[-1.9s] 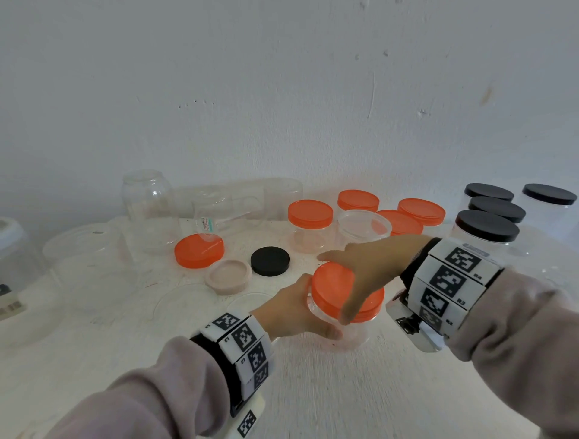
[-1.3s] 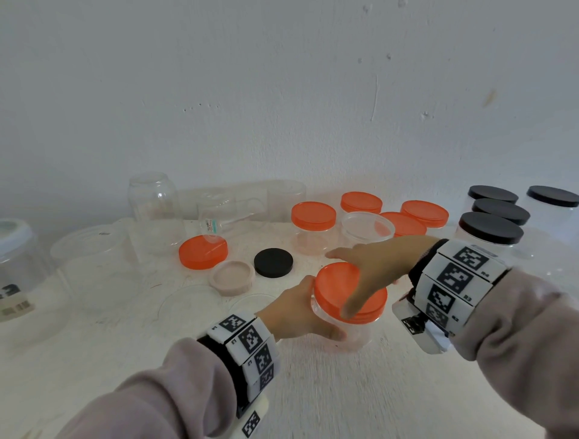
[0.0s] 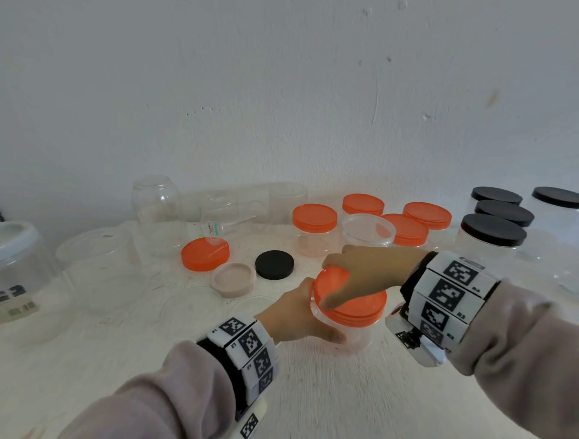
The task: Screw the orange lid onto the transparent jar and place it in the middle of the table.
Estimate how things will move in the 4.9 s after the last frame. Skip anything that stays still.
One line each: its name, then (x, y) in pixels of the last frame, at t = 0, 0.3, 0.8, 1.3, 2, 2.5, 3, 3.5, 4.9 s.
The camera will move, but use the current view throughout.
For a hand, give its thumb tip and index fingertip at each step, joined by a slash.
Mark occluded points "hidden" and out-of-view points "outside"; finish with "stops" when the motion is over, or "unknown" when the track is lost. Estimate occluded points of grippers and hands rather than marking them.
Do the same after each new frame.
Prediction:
large orange lid: (349, 297) (349, 297) (350, 297) (349, 297) (350, 299) (349, 300) (349, 299) (348, 299) (336, 294)
left hand: (346, 336)/(326, 282) (345, 336)/(324, 280) (345, 338)/(324, 280) (346, 338)/(325, 283) (347, 339)/(326, 277) (347, 340)/(325, 276) (347, 338)/(325, 280) (347, 338)/(327, 283) (229, 307)/(227, 273)
right hand: (318, 306)/(321, 268) (328, 319)/(309, 270) (339, 327)/(311, 270) (334, 327)/(317, 265) (344, 328)/(308, 273) (348, 332)/(308, 276) (343, 329)/(312, 269) (331, 323)/(318, 265) (327, 318)/(330, 261)

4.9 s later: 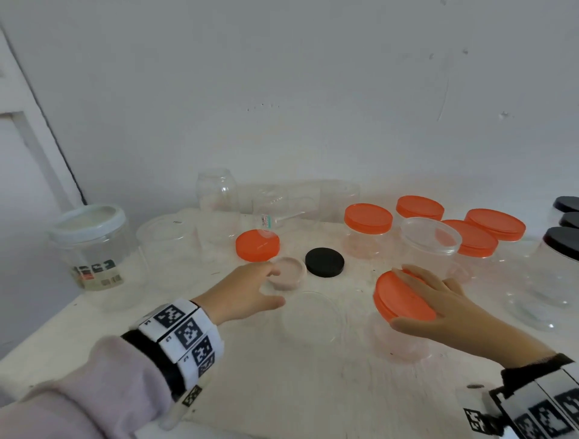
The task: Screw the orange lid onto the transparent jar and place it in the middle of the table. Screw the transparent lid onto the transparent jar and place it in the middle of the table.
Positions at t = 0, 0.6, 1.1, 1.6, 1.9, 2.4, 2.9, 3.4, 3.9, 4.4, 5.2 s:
large orange lid: (405, 300) (419, 292) (432, 285) stops
short wide transparent jar: (401, 335) (404, 329) (408, 324) stops
transparent lid: (241, 298) (241, 298) (254, 305) (260, 301) (253, 295) (261, 273) (251, 237) (248, 233) (256, 248) (284, 256) (322, 256)
medium transparent jar: (339, 202) (339, 202) (339, 202) (339, 202) (333, 199) (337, 188) (331, 165) (317, 214) (323, 261) (350, 298) (368, 308)
left hand: (285, 299)/(282, 266) (264, 326)/(256, 281) (262, 326)/(258, 284) (262, 313)/(259, 271) (257, 303)/(255, 262) (267, 275)/(260, 240) (264, 232)/(252, 208) (253, 224)/(247, 209) (255, 248)/(251, 226) (286, 258)/(280, 231) (332, 268)/(313, 229)

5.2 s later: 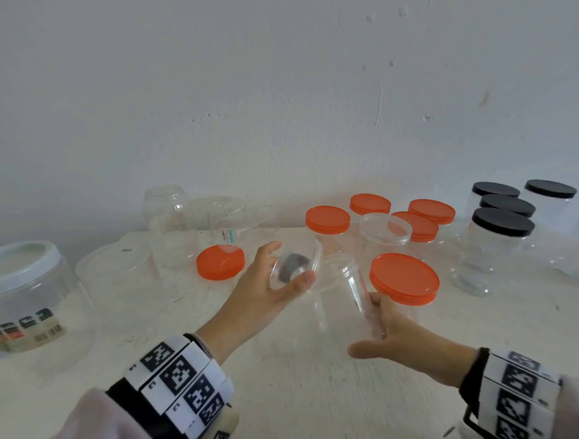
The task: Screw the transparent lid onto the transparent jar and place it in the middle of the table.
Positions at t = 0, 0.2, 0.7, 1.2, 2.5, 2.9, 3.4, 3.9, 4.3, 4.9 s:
transparent lid: (295, 263) (302, 267) (337, 281) (341, 285) (334, 290) stops
medium transparent jar: (344, 306) (335, 311) (332, 320) (333, 322) (328, 330) stops
left hand: (313, 274)/(284, 238) (322, 288)/(287, 237) (357, 305)/(323, 237) (365, 318)/(330, 235) (340, 333)/(317, 272) (339, 331)/(315, 277) (339, 332)/(317, 276) (340, 331)/(316, 274) stops
right hand: (344, 353)/(355, 301) (340, 363)/(348, 300) (334, 347)/(338, 279) (335, 351)/(340, 275) (329, 323)/(296, 267) (307, 312)/(318, 268) (310, 311)/(314, 270) (307, 313)/(303, 268) (321, 322)/(290, 273) (316, 323)/(291, 272)

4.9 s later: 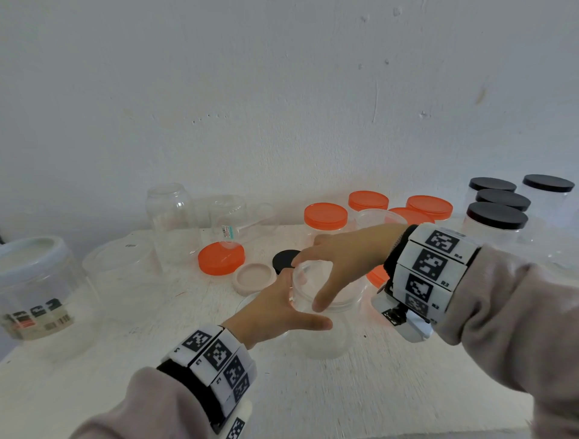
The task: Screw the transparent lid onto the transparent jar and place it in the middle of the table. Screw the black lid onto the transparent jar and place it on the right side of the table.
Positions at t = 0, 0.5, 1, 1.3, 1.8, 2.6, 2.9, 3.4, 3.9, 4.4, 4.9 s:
transparent lid: (328, 282) (328, 283) (326, 282) (326, 281) (326, 268) (331, 263) (311, 220) (283, 193) stops
medium transparent jar: (324, 321) (324, 321) (323, 321) (323, 321) (323, 307) (327, 300) (306, 250) (284, 216) stops
tall transparent jar with small label: (245, 224) (245, 224) (245, 224) (245, 224) (245, 224) (246, 214) (245, 195) (227, 208) (235, 218) (235, 238) (236, 250)
left hand: (332, 322)/(310, 265) (331, 323)/(313, 269) (336, 321)/(309, 263) (335, 322)/(314, 263) (272, 249)/(271, 219) (254, 229)/(232, 206) (251, 201)/(219, 194) (223, 209)/(219, 225) (243, 229)/(232, 246) (245, 234)/(237, 248) (244, 243)/(231, 259)
right hand: (309, 312)/(287, 265) (319, 317)/(289, 259) (311, 311)/(294, 253) (310, 309)/(294, 253) (311, 303)/(298, 247) (311, 303)/(298, 247) (296, 254)/(291, 207) (267, 216)/(280, 187) (270, 207)/(279, 195) (270, 236)/(276, 227) (281, 281)/(280, 254)

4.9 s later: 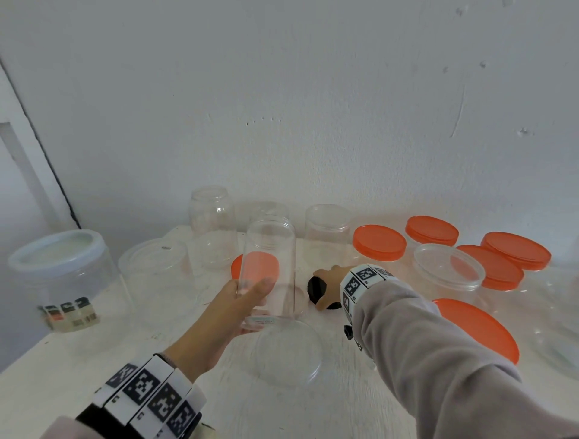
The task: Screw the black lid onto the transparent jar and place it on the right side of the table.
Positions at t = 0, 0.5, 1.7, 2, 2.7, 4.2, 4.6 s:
black lid: (324, 291) (357, 273) (390, 301) (386, 304) stops
tall transparent jar with small label: (268, 273) (301, 306) (373, 355) (370, 355) (372, 357) stops
left hand: (276, 272)/(262, 280) (327, 331)/(300, 289) (396, 365)/(371, 278) (395, 364)/(368, 276) (392, 366)/(375, 282) (393, 367)/(372, 282) (391, 366)/(382, 292)
right hand: (315, 309)/(318, 276) (343, 289)/(345, 251) (376, 332)/(335, 281) (375, 336)/(334, 280) (338, 295)/(385, 296) (387, 341)/(339, 283) (409, 343)/(337, 300)

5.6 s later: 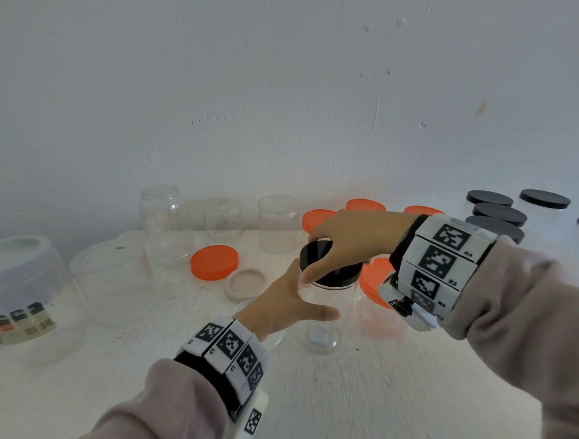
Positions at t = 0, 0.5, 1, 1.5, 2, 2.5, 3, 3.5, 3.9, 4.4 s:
right hand: (300, 281)/(310, 257) (306, 283)/(298, 251) (306, 281)/(299, 251) (324, 294)/(295, 250) (322, 293)/(298, 255) (320, 292)/(296, 256) (324, 292)/(298, 254) (323, 292)/(296, 253) (326, 292)/(294, 254) (315, 291)/(297, 250)

